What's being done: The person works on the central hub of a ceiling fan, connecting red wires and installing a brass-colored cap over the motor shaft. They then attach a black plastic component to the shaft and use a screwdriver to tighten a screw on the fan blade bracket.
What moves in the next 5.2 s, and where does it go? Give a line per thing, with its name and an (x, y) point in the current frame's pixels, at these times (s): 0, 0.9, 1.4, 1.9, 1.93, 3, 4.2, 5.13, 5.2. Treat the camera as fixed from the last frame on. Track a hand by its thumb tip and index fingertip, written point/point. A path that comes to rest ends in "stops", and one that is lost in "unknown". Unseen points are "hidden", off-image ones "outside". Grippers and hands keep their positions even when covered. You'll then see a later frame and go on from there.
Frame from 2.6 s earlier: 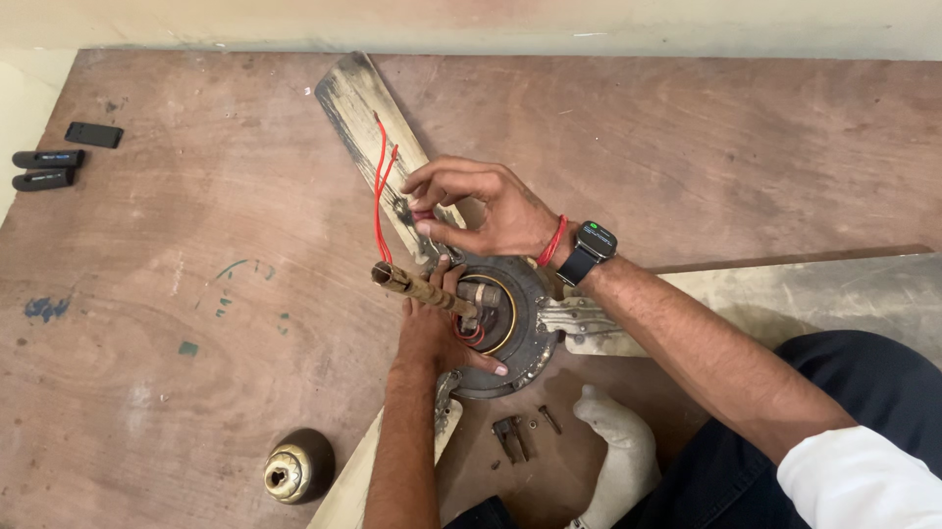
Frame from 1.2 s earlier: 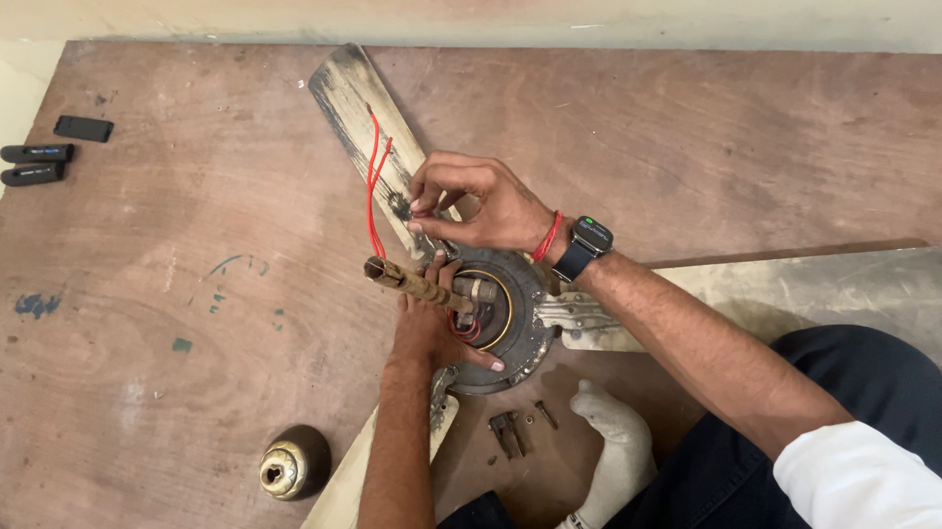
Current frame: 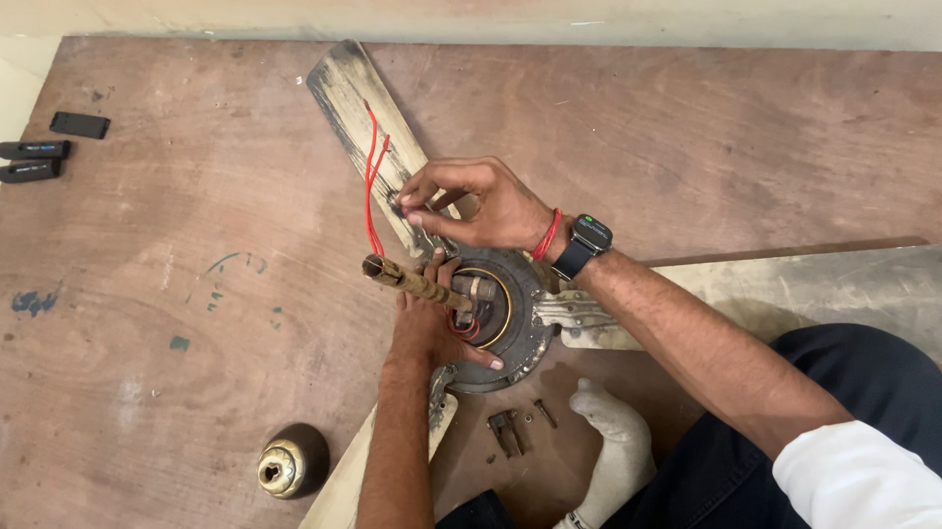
right hand: (415, 223)/(413, 209) (416, 223)/(419, 211) (417, 227)/(409, 200) (419, 223)/(426, 206) (418, 224)/(425, 207) (416, 218)/(421, 204) (421, 244)/(383, 217) (419, 229)/(394, 198) (418, 233)/(395, 203)

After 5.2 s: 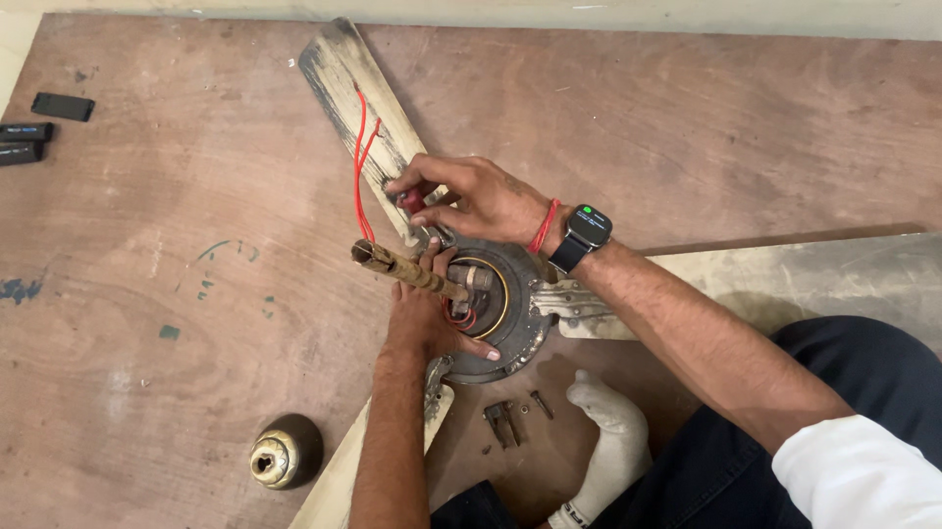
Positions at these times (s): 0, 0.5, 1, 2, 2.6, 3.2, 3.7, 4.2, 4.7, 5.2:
red-handled screwdriver: (412, 201) (419, 196) (407, 206) (415, 198) (414, 194) (419, 189) (409, 203) (414, 197) (415, 204) (498, 197)
right hand: (415, 222)/(391, 189) (411, 216)/(390, 185) (416, 221)/(379, 189) (422, 213)/(398, 186) (427, 208)/(388, 178) (415, 214)/(393, 172) (418, 218)/(391, 196) (414, 214)/(409, 186) (412, 219)/(411, 193) (497, 201)/(513, 167)

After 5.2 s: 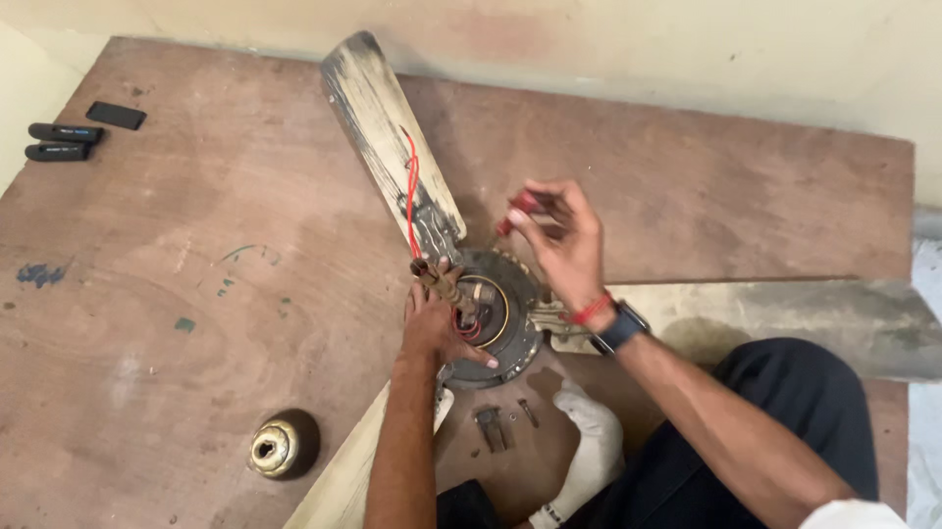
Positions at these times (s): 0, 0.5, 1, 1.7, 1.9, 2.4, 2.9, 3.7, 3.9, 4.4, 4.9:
red-handled screwdriver: (517, 213) (531, 331) (528, 342) (544, 357) (538, 358) (530, 336) (518, 339) (466, 380) (457, 394) (478, 387) (478, 391)
left hand: (487, 370)/(456, 266) (492, 359)/(426, 264) (468, 420)/(400, 331) (458, 430)/(388, 377) (456, 428)/(389, 372) (467, 419)/(399, 363) (459, 404)/(460, 386) (447, 388)/(442, 373) (451, 387)/(445, 377) (482, 398)/(468, 388) (459, 393)/(452, 380)
right hand: (516, 217)/(531, 190) (553, 310)/(563, 281) (549, 312)/(557, 285) (561, 317)/(569, 289) (558, 316)/(568, 287) (562, 295)/(572, 270) (560, 293)/(565, 270) (509, 359)/(485, 333) (497, 388)/(480, 357) (512, 374)/(505, 365) (512, 376)/(505, 368)

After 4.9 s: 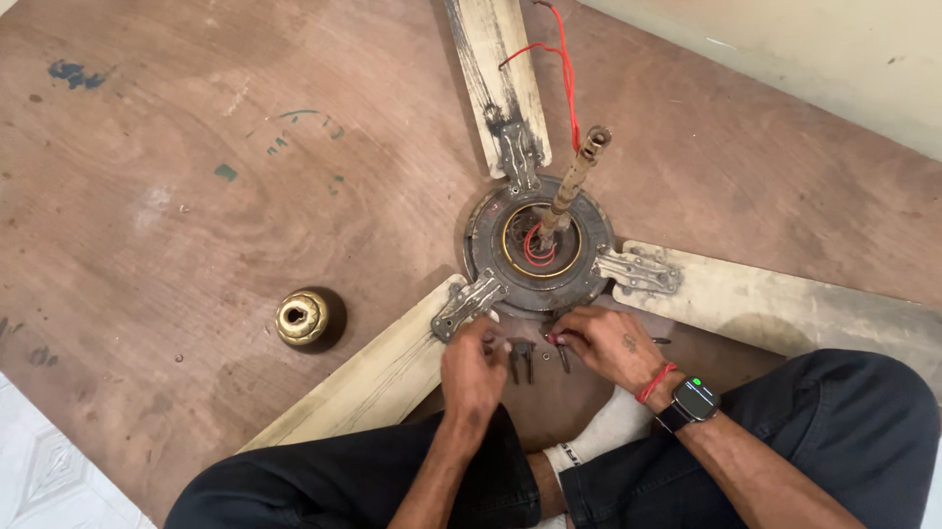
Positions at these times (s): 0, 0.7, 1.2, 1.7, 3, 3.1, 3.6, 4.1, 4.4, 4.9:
red-handled screwdriver: (556, 338) (605, 348) stops
brass and brown dome cap: (309, 317) (309, 317) (310, 321) (375, 299) (574, 271) (574, 270) (577, 264) (599, 252) (634, 253) (652, 253)
pair of red wires: (567, 71) (567, 71) (567, 71) (567, 71) (567, 71) (558, 101) (516, 239) (578, 254) (641, 282) (701, 264)
left hand: (505, 344)/(501, 329) (309, 334)/(277, 286) (320, 344)/(281, 300) (395, 323)/(348, 277) (548, 194)/(558, 167) (549, 197)/(556, 171) (563, 191)/(544, 171) (554, 235)/(513, 202) (550, 305)/(538, 273) (594, 327)/(656, 276)
right hand: (561, 341)/(555, 332) (557, 366)/(555, 350) (547, 360)/(551, 346) (536, 357)/(528, 309) (573, 310)/(601, 249) (574, 308)/(601, 248) (581, 299)/(607, 245) (618, 279)/(618, 239) (686, 267)/(634, 234) (713, 267)/(641, 256)

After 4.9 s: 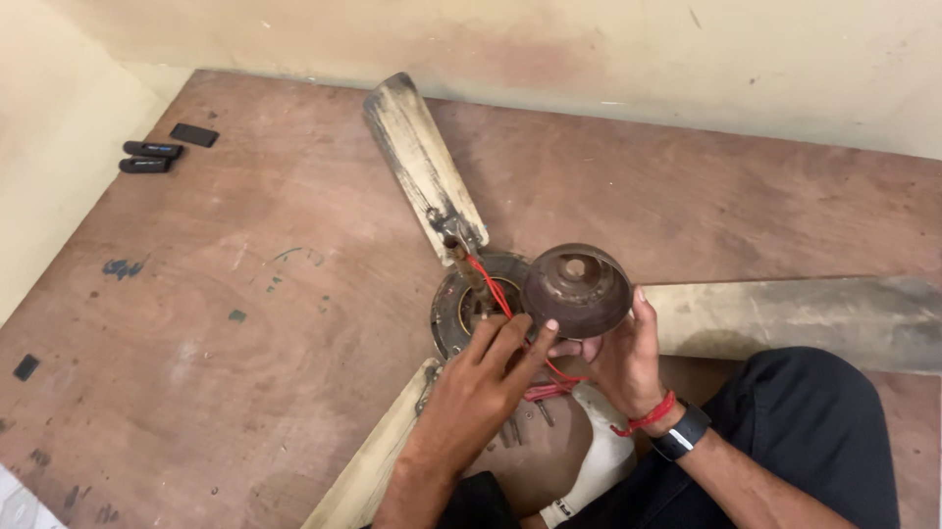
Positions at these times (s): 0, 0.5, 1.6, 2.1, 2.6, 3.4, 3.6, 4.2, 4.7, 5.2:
brass and brown dome cap: (577, 291) (593, 277) (614, 276) (559, 302) (562, 289) (453, 254) (457, 246) (473, 239) (479, 247) (473, 248)
pair of red wires: (511, 316) (548, 339) (600, 269) (625, 283) (621, 277) (567, 292) (568, 295) (566, 296) (570, 304) (578, 291)
left hand: (517, 374)/(550, 319) (509, 366)/(550, 311) (574, 309)/(591, 265) (573, 322)/(579, 290) (548, 323)/(563, 279) (407, 263)/(412, 242) (408, 257)/(396, 235) (494, 293)/(434, 221) (519, 279)/(439, 222) (518, 274)/(431, 225)
right hand: (642, 290)/(577, 294) (657, 275)/(576, 272) (676, 317)/(626, 263) (595, 344)/(594, 286) (616, 289)/(603, 283) (615, 301)/(594, 295) (613, 306)/(592, 298) (610, 308)/(589, 304) (611, 316)/(590, 310) (546, 297)/(542, 236)

